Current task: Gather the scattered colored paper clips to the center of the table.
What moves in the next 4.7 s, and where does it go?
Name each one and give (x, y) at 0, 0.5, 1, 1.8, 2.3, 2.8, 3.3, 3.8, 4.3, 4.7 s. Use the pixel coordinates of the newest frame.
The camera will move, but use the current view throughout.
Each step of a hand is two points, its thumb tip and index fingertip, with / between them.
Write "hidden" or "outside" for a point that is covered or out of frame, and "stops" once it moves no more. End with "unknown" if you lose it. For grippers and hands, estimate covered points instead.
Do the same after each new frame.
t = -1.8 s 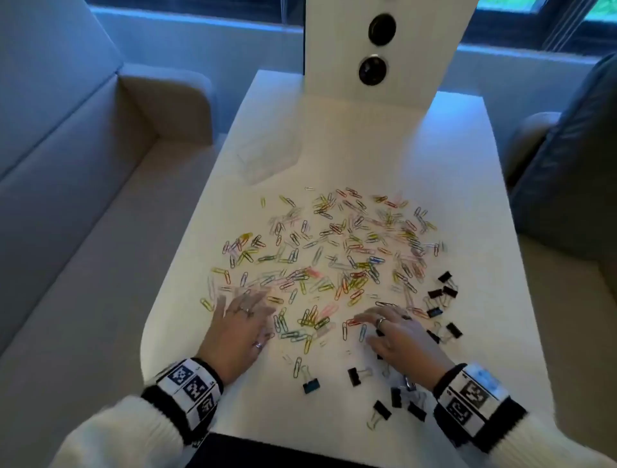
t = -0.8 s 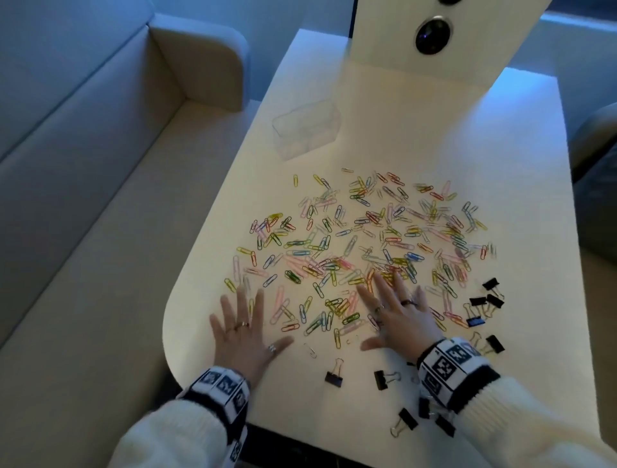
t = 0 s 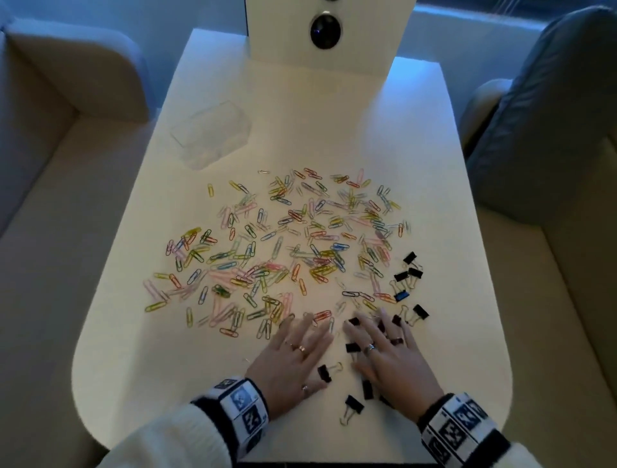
pile of colored paper clips: (284, 249) (288, 251) (289, 250) (290, 244) (285, 241) (295, 244) (298, 255) (291, 260) (300, 270) (288, 260)
left hand: (330, 371)/(323, 333) (371, 347)/(372, 305) (395, 325)/(391, 288) (410, 286)/(405, 255) (400, 254)/(376, 226) (327, 216)/(309, 194) (271, 193)/(251, 176) (292, 194)/(283, 172) (312, 194)/(313, 173) (228, 214)/(230, 200)
right hand: (358, 359)/(358, 337) (382, 353)/(381, 344) (410, 333)/(403, 316) (427, 285)/(421, 279) (398, 251)/(397, 226) (361, 230)/(361, 208) (337, 191)/(350, 177) (304, 195)/(311, 178) (347, 185)/(347, 183) (370, 229)/(372, 223)

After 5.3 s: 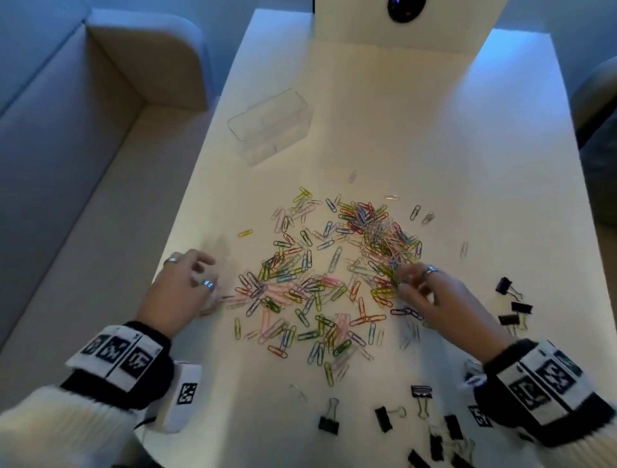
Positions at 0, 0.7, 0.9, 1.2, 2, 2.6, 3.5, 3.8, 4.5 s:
pile of colored paper clips: (333, 280) (333, 278) (332, 271) (333, 266) (339, 247) (332, 247) (326, 248) (334, 246) (283, 229)
left hand: (216, 276)/(217, 264) (308, 417)/(296, 353) (320, 344)/(300, 307) (284, 310)/(242, 276) (311, 232)/(285, 206) (363, 203)/(365, 181) (346, 227)/(342, 198) (344, 247)/(347, 229) (274, 147)/(261, 94)
right hand: (396, 283)/(388, 277) (324, 356)/(321, 359) (337, 313)/(328, 314) (391, 293)/(417, 264) (384, 226)/(410, 210) (355, 232)/(361, 209) (370, 245)/(389, 227) (354, 251)/(383, 219) (343, 267)/(347, 252)

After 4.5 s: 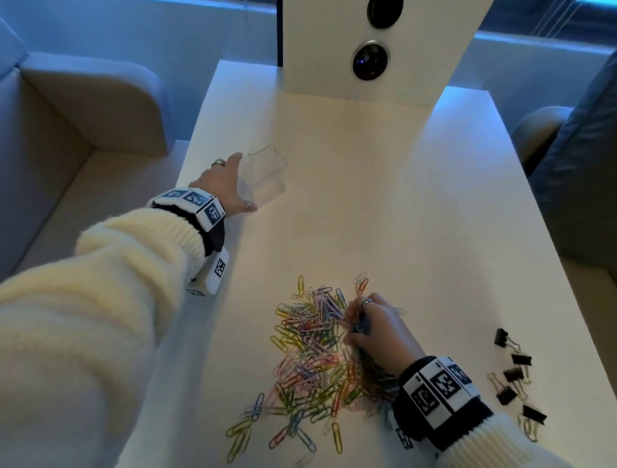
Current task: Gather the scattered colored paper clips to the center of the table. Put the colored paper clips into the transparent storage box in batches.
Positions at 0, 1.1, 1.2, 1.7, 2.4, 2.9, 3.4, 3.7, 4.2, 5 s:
transparent storage box: (249, 181) (264, 250) (265, 251) (256, 258) (263, 257) (260, 248) (263, 243) (263, 244) (262, 245) (255, 252)
pile of colored paper clips: (323, 359) (323, 359) (323, 359) (323, 359) (323, 359) (323, 359) (323, 359) (337, 372) (329, 369) (329, 369)
bunch of colored paper clips: (359, 320) (340, 247) (321, 234) (282, 241) (273, 262) (275, 252) (275, 252) (275, 252) (275, 252) hidden
bunch of colored paper clips: hidden hidden hidden hidden hidden hidden hidden hidden (329, 319) (273, 232)
left hand: (254, 208)/(237, 153) (253, 276)/(253, 224) (255, 279)/(255, 227) (255, 279)/(253, 230) (254, 279)/(252, 231) (250, 270)/(246, 222) (250, 266)/(246, 219) (251, 267)/(246, 218) (249, 266)/(245, 218) (252, 270)/(251, 221)
right hand: (342, 337)/(345, 320) (322, 250)/(325, 239) (302, 234)/(305, 224) (272, 245)/(268, 241) (284, 278)/(267, 257) (304, 253)/(297, 248) (341, 296)/(344, 260) (312, 349)/(317, 296) (325, 325)/(317, 321) (273, 231)/(267, 222)

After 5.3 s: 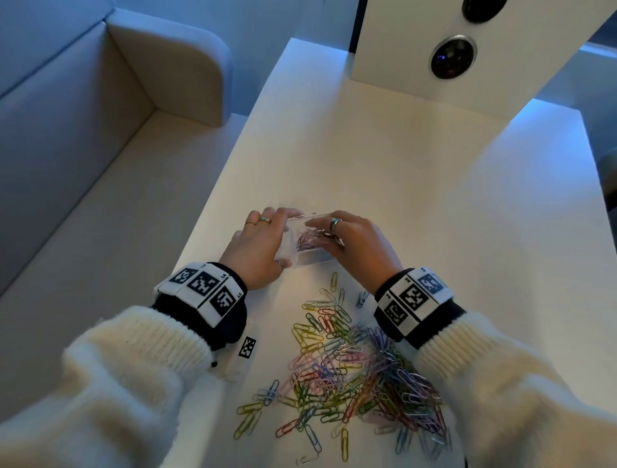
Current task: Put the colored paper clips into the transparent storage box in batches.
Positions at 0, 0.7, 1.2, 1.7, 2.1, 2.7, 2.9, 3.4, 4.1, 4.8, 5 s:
pile of colored paper clips: (355, 374) (355, 374) (355, 374) (355, 374) (362, 377) (366, 371) (373, 375) (381, 360) (379, 357) (380, 371) (378, 371)
left hand: (288, 256)/(298, 208) (288, 257)/(298, 209) (288, 257)/(298, 208) (290, 248)/(292, 186) (252, 459)/(238, 426) outside/(282, 380) (353, 420)/(319, 351) (401, 414)/(364, 344) outside/(404, 405) (373, 348)/(348, 288) (381, 347)/(363, 294)
right hand: (312, 235)/(306, 221) (327, 246)/(318, 245) (316, 252)/(301, 245) (361, 263)/(351, 243) outside (365, 441)/(357, 445) (429, 379)/(415, 371) (402, 406)/(435, 361) (471, 422)/(459, 403) (431, 352)/(438, 329) (406, 357)/(417, 323)

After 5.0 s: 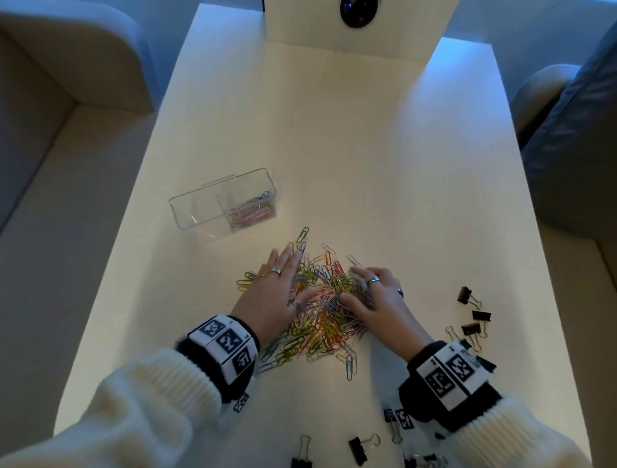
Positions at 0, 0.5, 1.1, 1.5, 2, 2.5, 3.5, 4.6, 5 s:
transparent storage box: (224, 205) (224, 205) (231, 203) (242, 228) (236, 229) (238, 229) (238, 228) (240, 225) (239, 216)
pile of colored paper clips: (316, 309) (310, 312) (302, 314) stops
bunch of colored paper clips: hidden (346, 301) (366, 285) (302, 195) (249, 230) (249, 231) hidden hidden hidden
left hand: (315, 287)/(298, 245) (314, 267)/(312, 239) (246, 226)/(231, 172) (246, 243)/(247, 199) (253, 239)/(240, 204) (260, 241)/(241, 203) (259, 239)/(240, 202) (255, 235)/(239, 198) (255, 226)/(237, 189)
right hand: (338, 291)/(349, 262) (333, 316)/(335, 286) (346, 292)/(347, 281) (281, 203)/(279, 187) (236, 238)/(237, 214) (252, 233)/(242, 223) (251, 233)/(252, 232) (249, 235)/(239, 219) (256, 223)/(241, 214)

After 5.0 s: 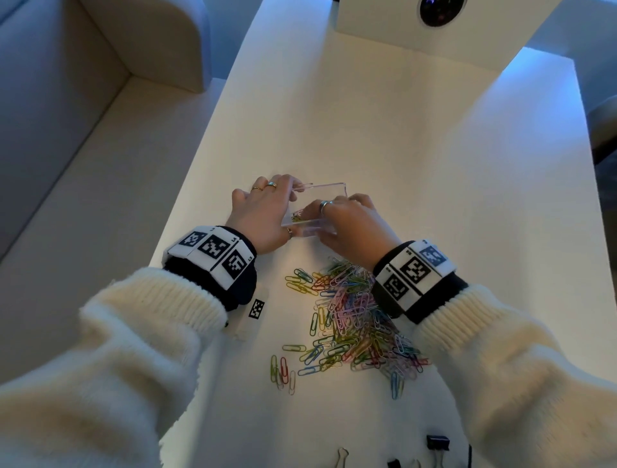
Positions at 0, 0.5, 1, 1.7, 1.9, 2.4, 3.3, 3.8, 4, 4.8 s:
transparent storage box: (300, 210) (294, 203) (294, 203) (294, 203) (294, 203) (294, 203) (299, 215) (292, 222) (294, 220) (299, 214)
pile of colored paper clips: (352, 323) (364, 319) (369, 330) (365, 321) (371, 321) (366, 322) (355, 325) stops
bunch of colored paper clips: hidden hidden hidden hidden hidden hidden (385, 285) (315, 212) (299, 224) (308, 217)
left hand: (316, 223)/(300, 182) (342, 308)/(324, 256) (382, 277)/(373, 233) (334, 370)/(333, 290) (357, 330)/(351, 276) (348, 289)/(357, 263) (302, 235)/(306, 178) (284, 236)/(305, 184) (283, 234)/(306, 183) (281, 226)/(306, 176)
right hand: (318, 220)/(301, 209) (374, 282)/(372, 249) (437, 289)/(434, 273) (415, 320)/(405, 309) (424, 297)/(405, 289) (363, 304)/(380, 262) (384, 279)/(374, 278) (311, 204)/(304, 196) (300, 220)/(304, 207) (314, 212)/(309, 206)

